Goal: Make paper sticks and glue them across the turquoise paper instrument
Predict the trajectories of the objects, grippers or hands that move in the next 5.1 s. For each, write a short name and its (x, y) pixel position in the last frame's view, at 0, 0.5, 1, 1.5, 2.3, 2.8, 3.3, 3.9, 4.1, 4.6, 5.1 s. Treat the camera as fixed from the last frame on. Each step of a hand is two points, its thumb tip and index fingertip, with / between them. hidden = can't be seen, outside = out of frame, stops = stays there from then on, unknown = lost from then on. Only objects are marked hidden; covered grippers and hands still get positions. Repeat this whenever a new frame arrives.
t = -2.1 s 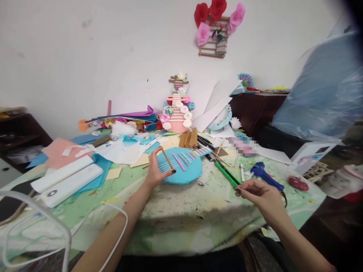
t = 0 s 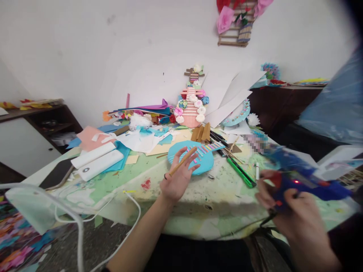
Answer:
brown rolled paper stick: (182, 162) (180, 139) (183, 138) stops
blue hot glue gun: (298, 180) (220, 143) (213, 146) (214, 147) (215, 145) (214, 146) (215, 145) (214, 147) (215, 146) (216, 145) (218, 144)
left hand: (167, 173)/(187, 148) (171, 140)/(186, 130) (176, 146)/(186, 129) (177, 147)/(188, 130) (175, 146)/(189, 130) (174, 145)/(190, 131) (170, 142)/(190, 131) (172, 144)/(190, 132) (172, 143)/(191, 132) stops
right hand: (271, 188)/(253, 178) (214, 151)/(208, 150) (207, 150)/(204, 156) (207, 152)/(208, 159) (207, 150)/(212, 160) (206, 153)/(210, 162) (208, 151)/(211, 160) (207, 153)/(209, 161) (207, 150)/(210, 159) (208, 150)/(212, 160) (210, 148)/(214, 159)

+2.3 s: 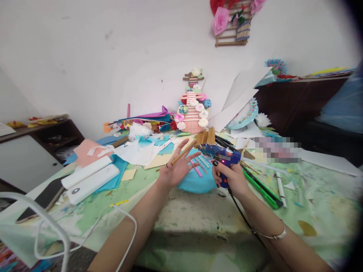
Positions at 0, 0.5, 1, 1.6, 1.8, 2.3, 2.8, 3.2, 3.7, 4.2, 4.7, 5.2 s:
left hand: (171, 162)/(189, 139) (170, 161)/(191, 139) (165, 157)/(190, 139) (167, 159)/(191, 140) (167, 158)/(191, 140) (166, 157)/(191, 140) (164, 157)/(191, 140) unknown

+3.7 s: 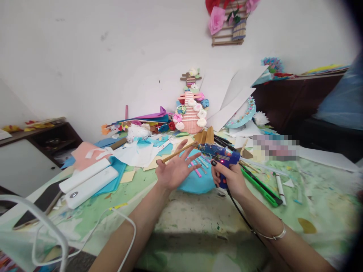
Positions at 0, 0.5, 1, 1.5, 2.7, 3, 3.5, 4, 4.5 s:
blue hot glue gun: (223, 155) (226, 153) (225, 153) (225, 155) (215, 168) (214, 168) (214, 168) (216, 166) (215, 165)
left hand: (159, 157)/(188, 139) (158, 157)/(188, 139) (158, 157)/(189, 139) (158, 157)/(188, 139) (172, 161)/(188, 142) (173, 162)/(189, 142) (174, 164)/(189, 142) (170, 162)/(189, 141) (171, 162)/(189, 141)
right hand: (213, 162)/(221, 175) (216, 160)/(220, 172) (215, 159)/(221, 173) (215, 161)/(220, 174) (208, 179)/(207, 186) (207, 179)/(211, 188) (207, 179)/(212, 189) (208, 176)/(212, 185) (207, 175)/(211, 184)

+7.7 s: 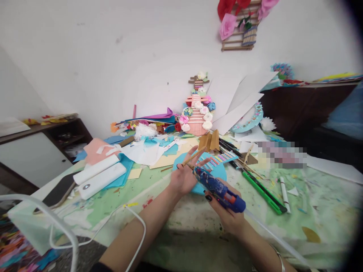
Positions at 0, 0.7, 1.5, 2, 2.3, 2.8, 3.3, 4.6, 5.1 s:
blue hot glue gun: (217, 189) (218, 182) (216, 192) (217, 187) (213, 194) (218, 187) (226, 183) (235, 180) (235, 182)
left hand: (180, 164)/(198, 145) (177, 165)/(200, 146) (178, 167)/(200, 146) (177, 169)/(201, 145) (177, 168)/(203, 147) (172, 165)/(203, 147) stops
right hand: (208, 195)/(208, 197) (210, 188)/(211, 192) (207, 196)/(212, 202) (209, 190)/(212, 196) (205, 196)/(210, 202) (210, 191)/(212, 197) (214, 187)/(214, 186) (223, 183)/(223, 188) (222, 185)/(219, 187)

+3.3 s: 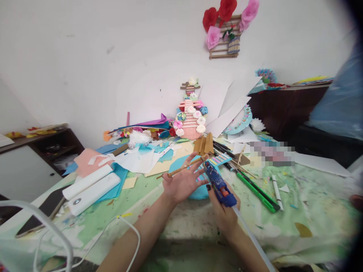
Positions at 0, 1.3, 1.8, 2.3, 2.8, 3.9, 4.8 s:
brown rolled paper stick: (188, 166) (189, 166) (189, 167) (181, 164) (163, 169) (187, 181) (184, 178)
blue hot glue gun: (220, 186) (228, 183) (227, 184) (269, 173) hidden (309, 191) (309, 191)
turquoise paper instrument: (196, 175) (196, 175) (196, 175) (196, 175) (196, 175) (189, 169) (188, 173)
left hand: (165, 169)/(198, 152) (165, 172)/(199, 152) (165, 172)/(199, 152) (160, 170)/(189, 148) (158, 180)/(162, 150) (202, 195)/(177, 164) (201, 193)/(179, 164)
right hand: (209, 190)/(209, 190) (218, 186)/(218, 191) (216, 188)/(214, 190) (258, 178)/(265, 176) unknown

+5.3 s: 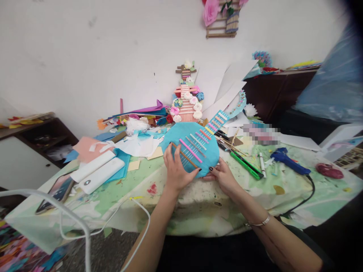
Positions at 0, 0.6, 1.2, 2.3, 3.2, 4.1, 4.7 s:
brown rolled paper stick: (185, 156) (185, 156) (185, 157) (186, 157) (184, 159) (186, 140) (189, 145)
turquoise paper instrument: (192, 147) (192, 148) (192, 148) (192, 149) (190, 150) (190, 130) (188, 128)
left hand: (200, 168)/(181, 145) (200, 167)/(181, 145) (200, 167)/(181, 145) (200, 167)/(180, 146) (178, 155)/(166, 147) (171, 139)/(167, 135) unknown
right hand: (207, 167)/(209, 158) (206, 167)/(209, 158) (206, 168)/(209, 158) (206, 167)/(208, 158) (205, 169)/(207, 158) (201, 137)/(213, 124) (202, 141)/(210, 131)

